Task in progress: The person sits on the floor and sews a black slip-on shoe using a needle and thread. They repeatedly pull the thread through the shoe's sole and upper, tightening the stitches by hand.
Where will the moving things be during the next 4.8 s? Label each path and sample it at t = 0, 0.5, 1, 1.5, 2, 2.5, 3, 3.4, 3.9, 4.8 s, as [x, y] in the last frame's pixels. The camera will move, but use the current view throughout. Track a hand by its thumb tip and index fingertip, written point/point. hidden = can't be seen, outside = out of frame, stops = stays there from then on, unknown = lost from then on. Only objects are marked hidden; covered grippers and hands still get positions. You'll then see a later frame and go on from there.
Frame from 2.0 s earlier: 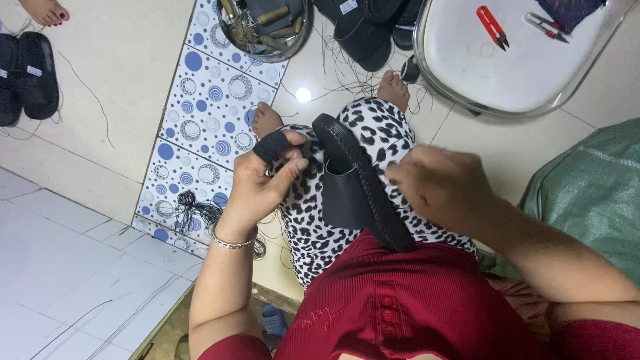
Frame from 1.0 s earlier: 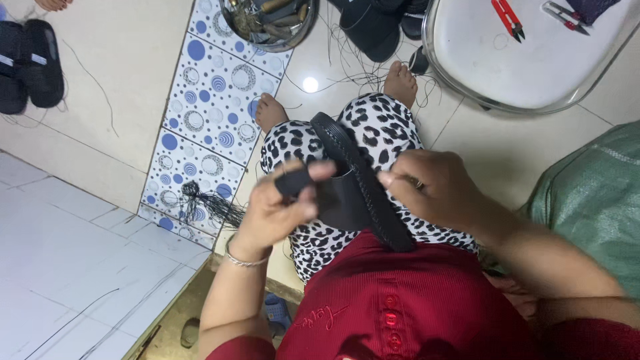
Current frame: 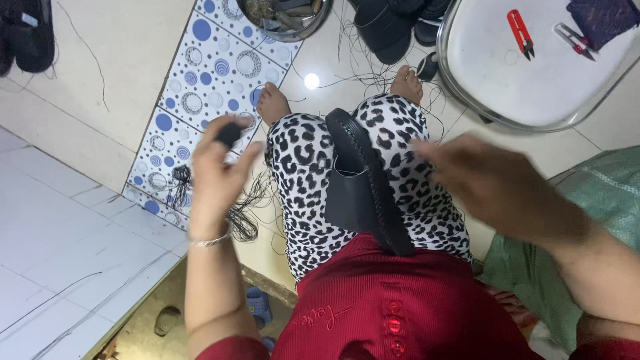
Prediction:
wooden-handled sewing awl: [410, 175] [405, 171] [383, 170] [377, 170] [378, 170] [443, 177] [438, 198] hidden hidden [422, 173]
strand of black thread: [348, 170] [352, 174] [352, 174] [346, 172] [359, 174] [389, 173] [358, 170] [353, 169] hidden hidden
left hand: [260, 146]/[250, 129] [360, 156]/[361, 120] [360, 149]/[352, 119] [335, 187]/[329, 182] [358, 162]/[352, 167] [344, 165]/[351, 149] [344, 169]/[322, 175] [325, 164]/[314, 172] [269, 173]/[283, 193] [341, 168]/[332, 152]
right hand: [446, 176]/[427, 145] [430, 190]/[383, 167] [380, 182]/[384, 168] [402, 184]/[401, 183] [397, 180]/[378, 152] [418, 183]/[405, 176] [403, 205]/[393, 208] [403, 158]/[407, 167] [394, 183]/[381, 150] [393, 172]/[384, 184]

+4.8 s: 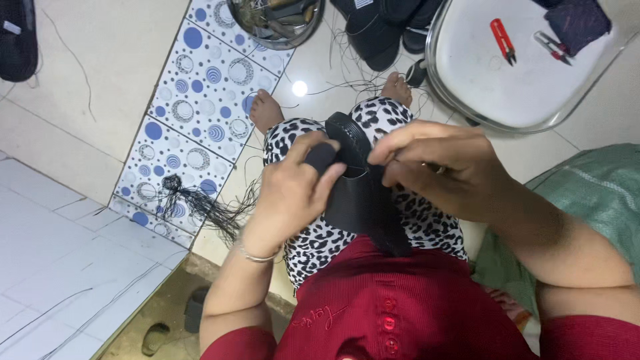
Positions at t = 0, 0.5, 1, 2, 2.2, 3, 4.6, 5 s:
black slide sandal: [362, 187] [364, 188] [362, 186] [361, 183] [363, 184] [365, 186] [377, 201] [358, 207]
wooden-handled sewing awl: [425, 166] [446, 163] [483, 124] [370, 161] [372, 168] [375, 165] hidden [609, 218]
strand of black thread: hidden [399, 166] [274, 172] [347, 172] [347, 172] [358, 171] [404, 184] hidden
left hand: [341, 167]/[331, 151] [330, 149]/[301, 179] [212, 159]/[208, 174] [356, 143]/[356, 114] [351, 158]/[346, 122] [329, 196]/[331, 189] [383, 190]/[360, 143] [356, 177]/[351, 169]
right hand: [397, 165]/[387, 179] [439, 110]/[437, 149] [467, 129]/[460, 77] [402, 179]/[379, 163] [380, 173]/[392, 168] [379, 168]/[389, 166] [429, 177]/[424, 208] [606, 230]/[631, 237]

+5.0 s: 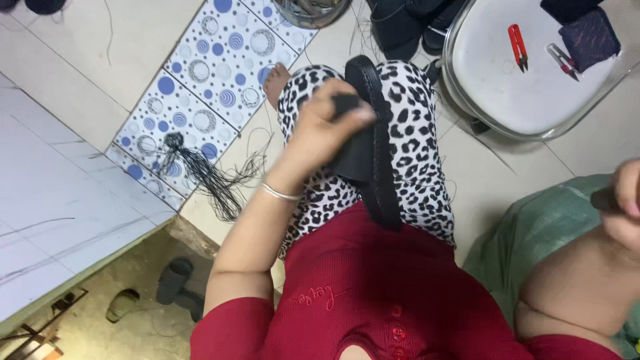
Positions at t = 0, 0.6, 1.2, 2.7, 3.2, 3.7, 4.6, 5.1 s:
black slide sandal: [368, 143] [376, 148] [360, 185] [366, 181] [365, 179] [364, 192] [360, 193] [353, 188]
wooden-handled sewing awl: [606, 199] [507, 164] [439, 187] [408, 170] [402, 166] [423, 178] [415, 177] [403, 171]
strand of black thread: hidden hidden hidden hidden hidden hidden [370, 167] [348, 182]
left hand: [371, 112]/[367, 107] [416, 169]/[350, 123] [376, 209]/[346, 136] [380, 188]/[358, 193] [380, 185]/[360, 185] [391, 137]/[394, 138] [353, 171]/[348, 168] [324, 191]/[327, 195]
right hand: [601, 212]/[626, 216] [509, 163]/[524, 125] [442, 191]/[428, 171] [412, 170]/[395, 166] [390, 169]/[393, 150] [406, 180]/[419, 155] [403, 179]/[408, 158] [395, 175]/[399, 152]

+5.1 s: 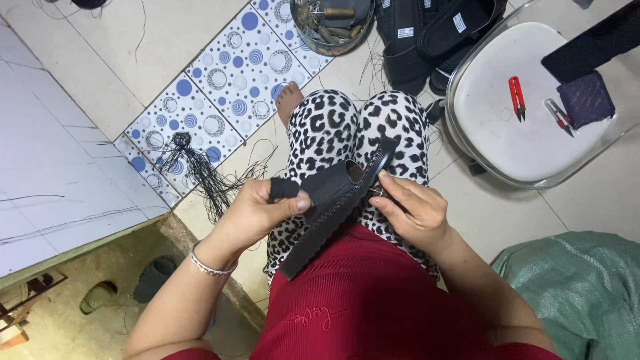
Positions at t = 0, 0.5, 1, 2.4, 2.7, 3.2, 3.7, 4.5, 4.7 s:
black slide sandal: [335, 203] [332, 203] [333, 197] [323, 190] [331, 196] [333, 195] [325, 201] stops
wooden-handled sewing awl: [385, 194] [379, 189] [377, 187] [528, 198] [373, 183] [366, 186] [376, 181] [368, 181] [370, 181]
strand of black thread: [332, 197] hidden hidden hidden hidden hidden hidden hidden [337, 172]
left hand: [307, 202]/[310, 206] [330, 213]/[334, 210] [342, 197]/[359, 187] [337, 180]/[311, 156] [353, 191]/[332, 176] [354, 189]/[333, 187] [328, 193]/[320, 184] [321, 222]/[326, 218] [324, 171]/[327, 173]
right hand: [377, 197]/[382, 175] [374, 192]/[377, 172] [374, 191]/[373, 169] [570, 178]/[543, 170] [376, 189]/[362, 175] [374, 185]/[356, 177] [366, 186]/[370, 168] [361, 185]/[359, 169] [360, 184]/[359, 168]

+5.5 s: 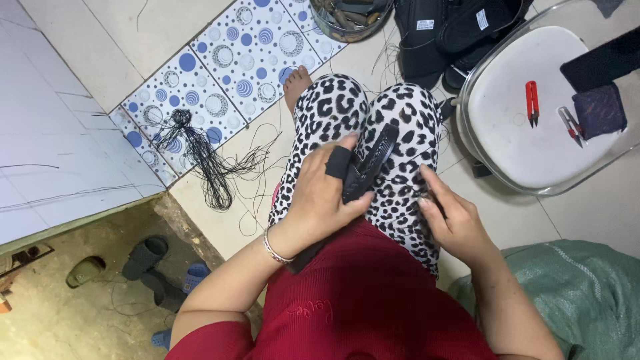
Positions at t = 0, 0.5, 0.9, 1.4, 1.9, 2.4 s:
black slide sandal: [347, 190] [346, 187] [359, 190] [362, 183] [351, 145] [342, 149]
wooden-handled sewing awl: [430, 195] [610, 203] [410, 208] [441, 215] [473, 222] [434, 194]
left hand: [370, 195]/[354, 138] [366, 192]/[348, 149] [373, 194]/[360, 148] [379, 196]/[371, 172] [395, 206]/[415, 190] [361, 178]/[349, 144]
right hand: [423, 202]/[420, 172] [625, 194]/[626, 184] [400, 204]/[402, 196] [459, 188]/[454, 225] [488, 184]/[479, 171] [411, 196]/[420, 172]

